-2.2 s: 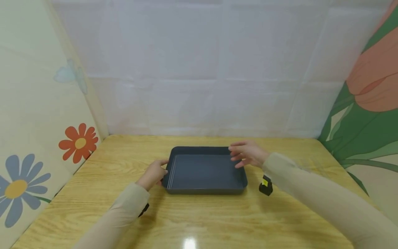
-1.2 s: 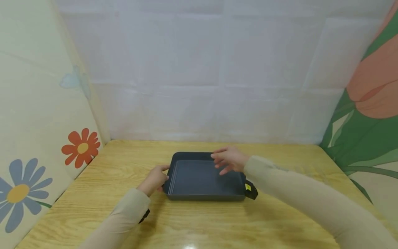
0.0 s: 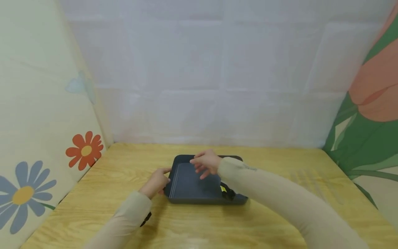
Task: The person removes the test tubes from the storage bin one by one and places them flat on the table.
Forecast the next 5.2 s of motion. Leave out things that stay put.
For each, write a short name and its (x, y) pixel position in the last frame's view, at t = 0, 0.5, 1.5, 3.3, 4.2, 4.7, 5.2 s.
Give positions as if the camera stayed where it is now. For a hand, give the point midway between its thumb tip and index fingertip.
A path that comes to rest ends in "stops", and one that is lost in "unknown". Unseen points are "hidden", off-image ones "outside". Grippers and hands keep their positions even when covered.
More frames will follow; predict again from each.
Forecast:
clear glass test tube: (175, 181) (175, 181) (175, 181) (183, 182) (193, 173) (201, 171) (206, 168)
right hand: (185, 159) (180, 163) (172, 173) (174, 176) (184, 165) (191, 160) (196, 155)

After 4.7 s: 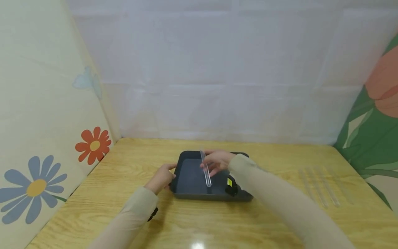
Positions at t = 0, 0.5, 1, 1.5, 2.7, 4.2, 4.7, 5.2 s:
clear glass test tube: (206, 168) (210, 165) (218, 165) (225, 165) (241, 164) (261, 165) (266, 167) (271, 168)
right hand: (196, 157) (201, 152) (209, 152) (215, 151) (232, 150) (251, 153) (255, 155) (260, 156)

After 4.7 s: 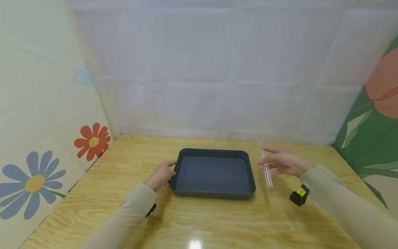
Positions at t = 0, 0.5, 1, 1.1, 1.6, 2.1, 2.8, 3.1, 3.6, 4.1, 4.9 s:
clear glass test tube: (266, 165) (271, 167) (276, 169) (278, 169) (282, 171) (287, 174) (292, 179) (293, 180) (296, 182) (296, 184) (294, 186)
right hand: (255, 153) (260, 155) (266, 157) (267, 158) (272, 160) (276, 162) (281, 167) (284, 168) (288, 172) (288, 174) (285, 176)

